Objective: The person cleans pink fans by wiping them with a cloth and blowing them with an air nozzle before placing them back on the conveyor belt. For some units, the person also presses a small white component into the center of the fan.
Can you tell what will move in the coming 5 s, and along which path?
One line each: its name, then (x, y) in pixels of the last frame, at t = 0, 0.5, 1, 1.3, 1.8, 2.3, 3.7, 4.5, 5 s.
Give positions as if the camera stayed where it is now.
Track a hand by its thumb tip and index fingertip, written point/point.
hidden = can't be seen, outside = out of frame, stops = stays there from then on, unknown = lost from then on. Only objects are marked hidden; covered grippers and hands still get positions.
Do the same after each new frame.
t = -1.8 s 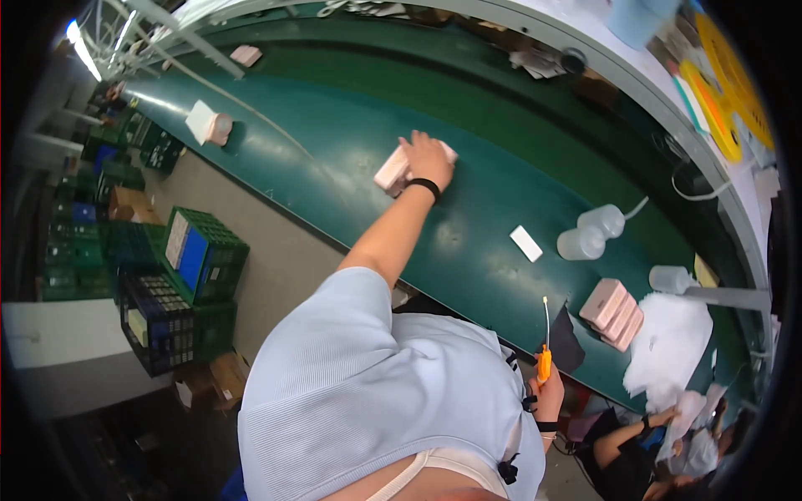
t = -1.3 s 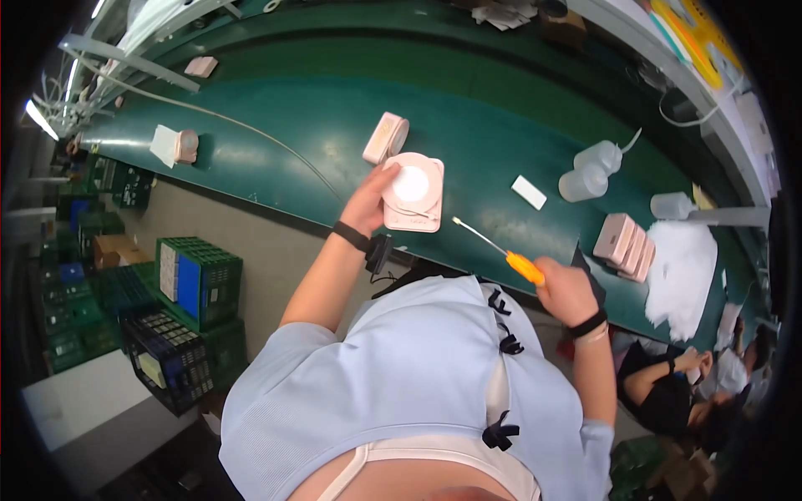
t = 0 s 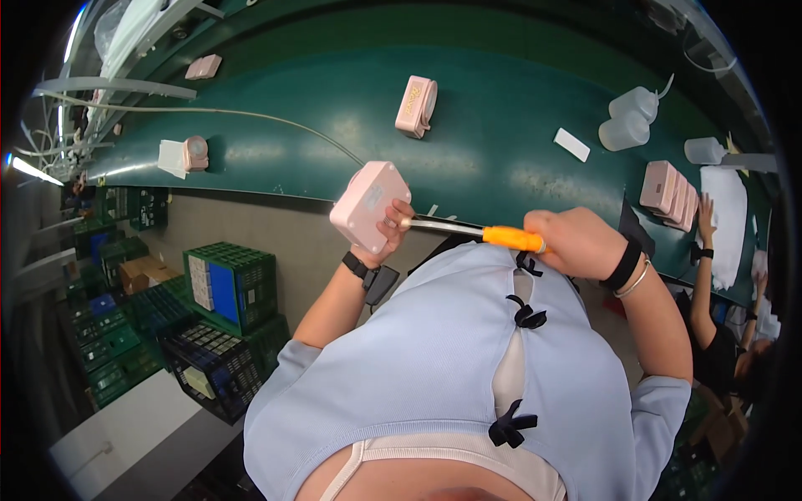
orange air nozzle: (509, 237) (517, 237) (603, 263) (628, 303) (628, 291) (584, 233) (509, 256) (551, 240) (622, 288)
pink fan: (371, 205) (374, 185) (546, 195) (632, 190) (657, 180) stops
pink fan: (416, 105) (416, 105) (416, 105) (416, 105) (416, 105) (432, 114) (380, 221) (394, 172) (542, 167)
left hand: (372, 192)/(404, 184) (345, 181)/(352, 170) (538, 187)/(527, 156) (633, 189)/(624, 157) (598, 173)/(596, 142) (427, 111)/(413, 103) (376, 202)/(407, 197) (364, 167)/(365, 156) (527, 165)/(552, 184)
right hand: (541, 248)/(540, 230) (550, 247)/(547, 235) (600, 284)/(607, 269) (621, 312)/(629, 300) (619, 303)/(626, 287) (600, 253)/(597, 238) (547, 258)/(544, 245) (575, 259)/(577, 248) (614, 302)/(623, 292)

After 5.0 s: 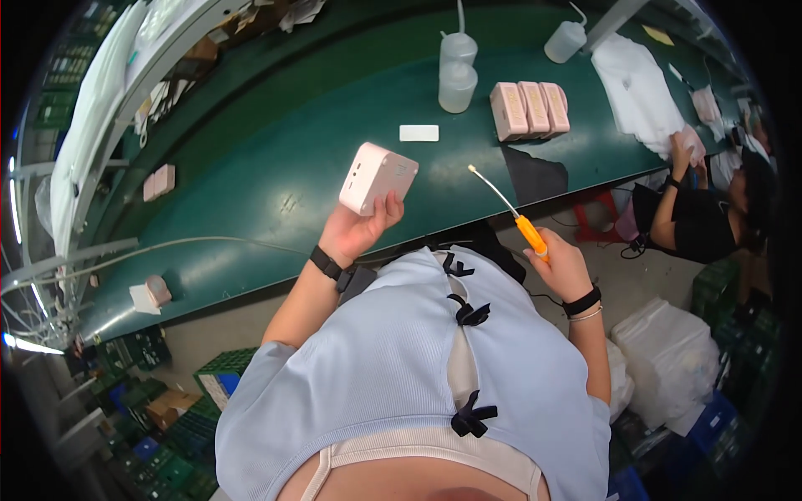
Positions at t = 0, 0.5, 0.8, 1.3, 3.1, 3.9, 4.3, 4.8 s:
orange air nozzle: (530, 234) (548, 236) (559, 239) (558, 247) hidden (433, 207) (424, 223) (413, 215)
pink fan: (378, 179) (397, 158) (460, 164) (490, 111) (541, 115) stops
pink fan: (164, 178) (164, 178) (164, 178) (164, 178) (180, 168) (264, 227) (276, 241) (272, 261)
left hand: (366, 185)/(399, 186) (394, 159)/(430, 160) (454, 156)/(439, 130) (500, 115)/(471, 90) (206, 151)/(218, 158) (289, 230)/(282, 220) (303, 251)/(283, 236) (291, 265)/(311, 255)
right hand: (528, 253)/(535, 237) (547, 252)/(554, 236) (557, 255)/(564, 240) (557, 263)/(564, 248) (524, 233)/(526, 212) (454, 209)/(451, 198) (445, 229)/(443, 209) (437, 220)/(433, 203)

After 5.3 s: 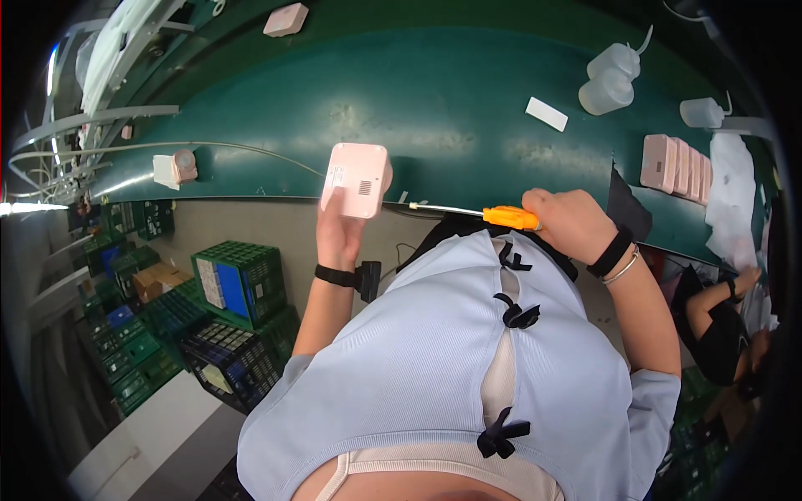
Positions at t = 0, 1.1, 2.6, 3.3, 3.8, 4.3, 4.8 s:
orange air nozzle: (508, 218) (638, 266) (591, 270) (533, 190) (534, 197) (516, 196) (509, 201)
pink fan: (357, 179) (580, 169) (647, 159) stops
pink fan: (286, 20) (286, 20) (342, 16) (397, 133) (378, 184) (361, 175) (355, 173)
left hand: (340, 190)/(341, 178) (529, 147)/(542, 159) (344, 6)/(344, 15) (376, 140)/(375, 120) (365, 175)/(376, 159) (364, 193)/(381, 184) (331, 183)/(344, 170)
right hand: (537, 219)/(540, 208) (625, 278)/(632, 264) (580, 278)/(589, 269) (557, 205)/(561, 190) (556, 214)/(561, 196) (542, 212)/(546, 196) (541, 214)/(540, 203)

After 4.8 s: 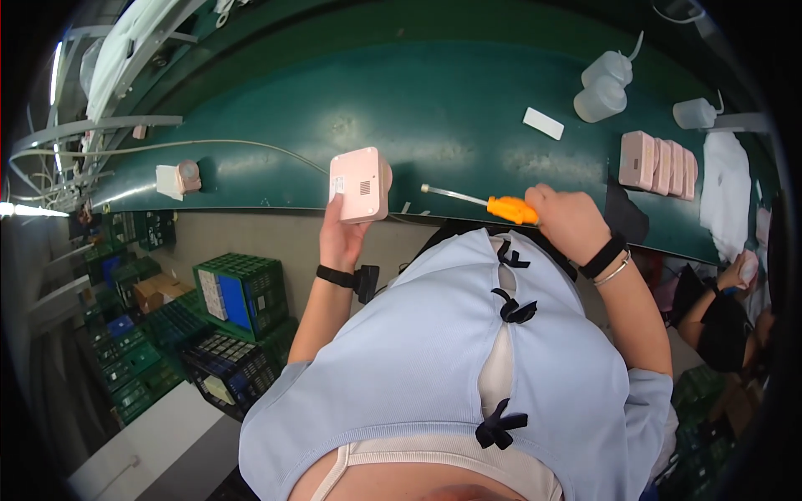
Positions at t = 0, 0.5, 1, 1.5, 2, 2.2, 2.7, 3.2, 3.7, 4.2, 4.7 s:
orange air nozzle: (510, 209) (541, 235) (636, 272) (654, 279) (651, 262) (647, 253) (649, 252) (609, 232) (405, 219) (333, 175) (293, 187)
pink fan: (360, 184) (419, 171) (597, 156) (618, 157) (629, 154) (621, 152) (621, 153) (632, 154) stops
left hand: (337, 194)/(350, 181) (393, 177)/(381, 154) (554, 152)/(573, 167) (583, 166)/(591, 185) (618, 155)/(625, 173) (602, 151)/(619, 167) (606, 151)/(621, 168) (580, 162)/(586, 176) (285, 227)/(287, 217) (189, 212)/(192, 211) (148, 179)/(155, 179)
right hand: (540, 221)/(539, 210) (573, 239)/(573, 229) (629, 284)/(636, 278) (649, 288)/(654, 284) (643, 273)/(647, 267) (641, 265)/(643, 257) (641, 265)/(643, 255) (599, 255)/(599, 240) (413, 244)/(417, 226) (338, 196)/(343, 180) (292, 201)/(303, 188)

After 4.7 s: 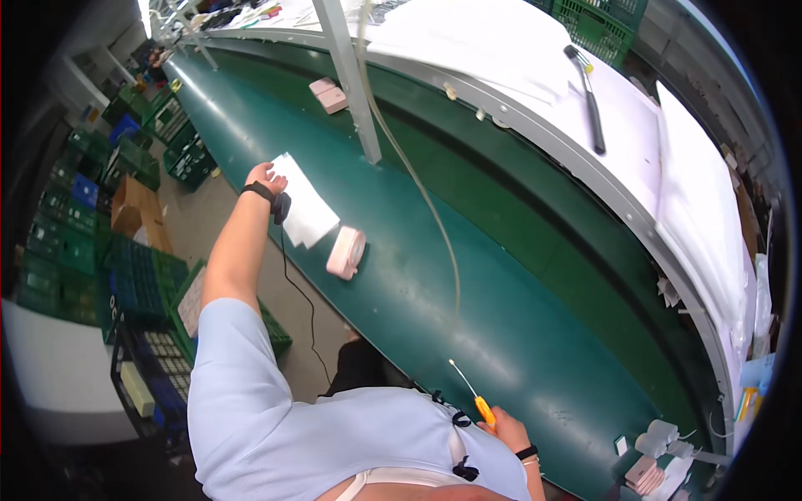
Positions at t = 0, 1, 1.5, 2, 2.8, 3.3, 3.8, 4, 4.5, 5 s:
orange air nozzle: (484, 410) (386, 379) (375, 297) (417, 421) (486, 466) (530, 479) outside outside outside (536, 487)
pink fan: (333, 101) (347, 115) (286, 174) (313, 319) (492, 353) (566, 383) (610, 467) (622, 475) (644, 468) (644, 468)
left hand: (272, 163)/(276, 170) (346, 119)/(348, 123) (290, 190)/(291, 183) (315, 295)/(321, 285) (454, 321)/(470, 335) (530, 351)/(525, 343) (596, 435)/(592, 438) (607, 455)/(607, 466) (616, 452)/(609, 470) (475, 166)/(486, 173)
right hand: (479, 425)/(494, 419) (372, 389)/(386, 391) (372, 314)/(390, 308) (417, 439)/(433, 439) (484, 483)/(498, 483) (523, 496)/(535, 494) outside outside outside (528, 486)/(537, 478)

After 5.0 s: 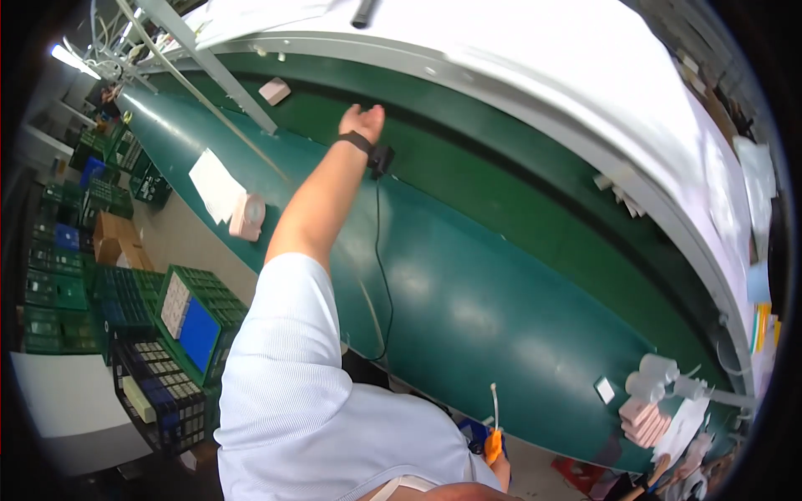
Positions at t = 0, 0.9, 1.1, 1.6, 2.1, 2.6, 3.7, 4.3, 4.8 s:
orange air nozzle: (494, 445) (476, 384) (464, 393) (510, 434) (526, 489) (512, 478) outside outside outside
pink fan: (274, 90) (289, 108) (351, 103) (445, 315) (444, 416) (419, 373) (593, 415) (618, 393) (626, 396)
left hand: (350, 108)/(364, 111) (290, 102)/(297, 108) (333, 97)/(336, 102) (427, 316)/(440, 290) (422, 422)/(459, 411) (401, 384)/(425, 386) (574, 400)/(579, 410) (604, 385)/(610, 386) (612, 388)/(618, 392)
right hand: (483, 444)/(494, 434) (453, 390)/(470, 390) (452, 398)/(470, 398) (510, 450)/(529, 447) outside/(541, 499) (511, 490)/(527, 488) outside outside outside

